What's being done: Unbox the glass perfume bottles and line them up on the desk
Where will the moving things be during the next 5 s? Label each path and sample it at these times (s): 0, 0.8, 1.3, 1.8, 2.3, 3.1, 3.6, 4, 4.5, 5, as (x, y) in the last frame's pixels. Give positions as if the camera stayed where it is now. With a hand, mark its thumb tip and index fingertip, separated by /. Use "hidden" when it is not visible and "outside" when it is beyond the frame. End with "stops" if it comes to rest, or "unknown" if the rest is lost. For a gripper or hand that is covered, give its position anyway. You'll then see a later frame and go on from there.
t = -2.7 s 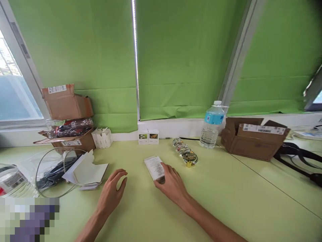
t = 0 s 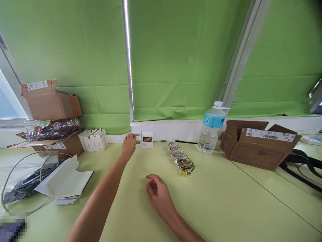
white perfume box with green flower picture: (136, 140) (140, 190) (140, 202) (146, 207) (144, 199) (147, 207) (145, 205) (144, 206) (145, 202) (147, 196)
left hand: (135, 143)/(137, 136) (141, 181)/(137, 164) (147, 213)/(141, 179) (150, 212)/(146, 188) (149, 210)/(137, 184) (141, 200)/(143, 186) (138, 198)/(135, 189) (138, 196)/(133, 179) (143, 205)/(144, 194) (135, 203)/(145, 190)
right hand: (149, 186)/(147, 179) (151, 186)/(150, 172) (145, 195)/(139, 188) (152, 210)/(151, 209) unknown

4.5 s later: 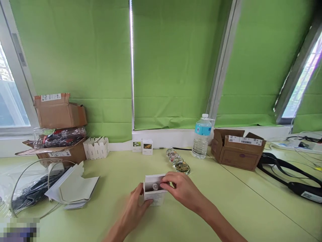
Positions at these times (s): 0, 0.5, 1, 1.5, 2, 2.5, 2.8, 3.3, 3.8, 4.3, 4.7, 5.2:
white perfume box with green flower picture: (154, 193) (154, 190) (154, 192) (153, 191) (151, 188) (139, 180) stops
round clear glass perfume bottle: hidden hidden hidden hidden hidden (165, 189) (167, 196) (161, 200) (162, 197) (159, 194) (158, 192) (157, 192)
silver and clear perfume cap: (155, 186) hidden hidden hidden hidden (171, 180) (170, 184) (162, 187) (164, 182) (173, 182) (167, 210) (166, 209)
left hand: (151, 200)/(151, 191) (143, 201)/(151, 188) (144, 202)/(154, 191) (145, 202)/(153, 190) (142, 197)/(149, 185) (129, 194)/(137, 177) (153, 202)/(155, 188) (161, 205)/(161, 197) (161, 203)/(160, 196) (157, 199)/(158, 193) (156, 196)/(155, 191) (156, 197)/(155, 189)
right hand: (162, 186)/(160, 188) (157, 193)/(155, 196) (157, 196)/(152, 196) (158, 196)/(154, 199) (160, 189)/(160, 195) (171, 181)/(173, 189) (170, 186)/(171, 190) (164, 193)/(164, 191) (163, 187)/(161, 183) (172, 188)/(170, 187) (172, 215)/(168, 212) (158, 184)/(158, 180)

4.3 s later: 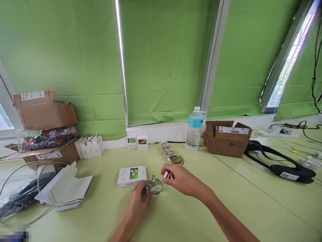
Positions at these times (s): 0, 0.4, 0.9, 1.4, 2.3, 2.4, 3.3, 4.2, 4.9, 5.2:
round clear glass perfume bottle: (154, 187) (153, 185) (152, 185) (153, 186) (164, 180) (173, 173) (182, 169) stops
silver and clear perfume cap: (166, 175) (162, 201) (161, 201) (161, 201) (161, 201) (161, 201) (161, 201) (179, 172) (181, 176) (181, 176)
small silver spray nozzle: (153, 177) (152, 176) (152, 176) (167, 197) (169, 200) (169, 200) (169, 200) (169, 200) (167, 200) (177, 189)
right hand: (165, 180)/(164, 179) (166, 205)/(162, 203) (152, 178)/(152, 174) (174, 198)/(175, 204) (170, 185)/(167, 180) (178, 177)/(176, 174) (187, 170)/(187, 169) (186, 177)/(182, 179) (171, 203)/(168, 201) unknown

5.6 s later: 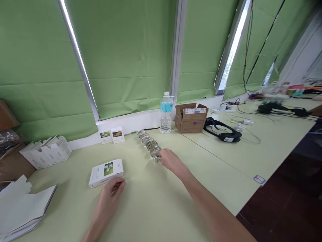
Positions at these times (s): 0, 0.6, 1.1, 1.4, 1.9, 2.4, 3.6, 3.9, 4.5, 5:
white perfume box with green flower picture: (106, 172) (106, 172) (111, 173) (114, 177) (122, 179) (122, 182) (111, 190) stops
white cardboard insert: hidden hidden hidden hidden (135, 160) (148, 143) (112, 170) (115, 168) (101, 168) (20, 182)
left hand: (126, 183)/(126, 183) (114, 177)/(114, 175) (106, 183)/(104, 169) (112, 189)/(110, 171) (118, 183)/(120, 180) (118, 184)/(117, 179) (98, 175)/(74, 168) (110, 175)/(104, 165) (101, 173)/(86, 163) (15, 189)/(12, 179)
right hand: (167, 160)/(161, 162) (155, 163)/(161, 170) (134, 179)/(132, 173) (130, 178)/(125, 171) (136, 167)/(136, 166) (159, 139)/(158, 143) (132, 173)/(129, 169) (133, 169)/(131, 164) (130, 177)/(127, 167) (129, 178)/(126, 176)

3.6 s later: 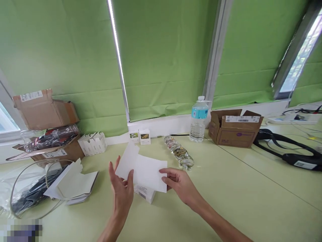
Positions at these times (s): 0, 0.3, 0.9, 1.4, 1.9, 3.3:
white perfume box with green flower picture: (146, 192) (146, 192) (146, 192) (146, 192) (146, 192) (146, 182)
white cardboard insert: (144, 170) (146, 169) (134, 165) (81, 163) (74, 178) (77, 181)
left hand: (133, 171)/(115, 161) (142, 175)/(135, 164) (134, 171)/(122, 158) (78, 168)/(76, 160) (68, 180)/(71, 172) (139, 191)/(136, 180)
right hand: (162, 177)/(158, 173) (164, 174)/(160, 168) (161, 182)/(156, 170) (160, 183)/(155, 179) (158, 186)/(154, 183) (159, 187)/(155, 177)

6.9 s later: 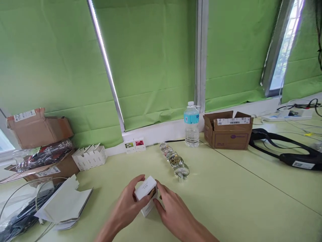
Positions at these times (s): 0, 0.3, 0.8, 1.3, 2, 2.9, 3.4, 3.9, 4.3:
white perfume box with dark yellow picture: (147, 196) (146, 206) (149, 203) (155, 205) (152, 202) (150, 204) (148, 205) stops
left hand: (149, 197)/(145, 178) (149, 219)/(146, 184) (156, 214)/(146, 186) (158, 221)/(153, 188) (155, 217)/(149, 186) (152, 211)/(140, 185) (146, 207)/(144, 193) (147, 209)/(146, 197) (147, 208)/(136, 197)
right hand: (157, 198)/(152, 184) (153, 195)/(149, 204) (152, 202)/(144, 197) (161, 207)/(157, 206) (157, 199)/(156, 204) (158, 181)/(155, 182) (155, 194)/(151, 175) (153, 200)/(147, 199) (154, 199)/(155, 195)

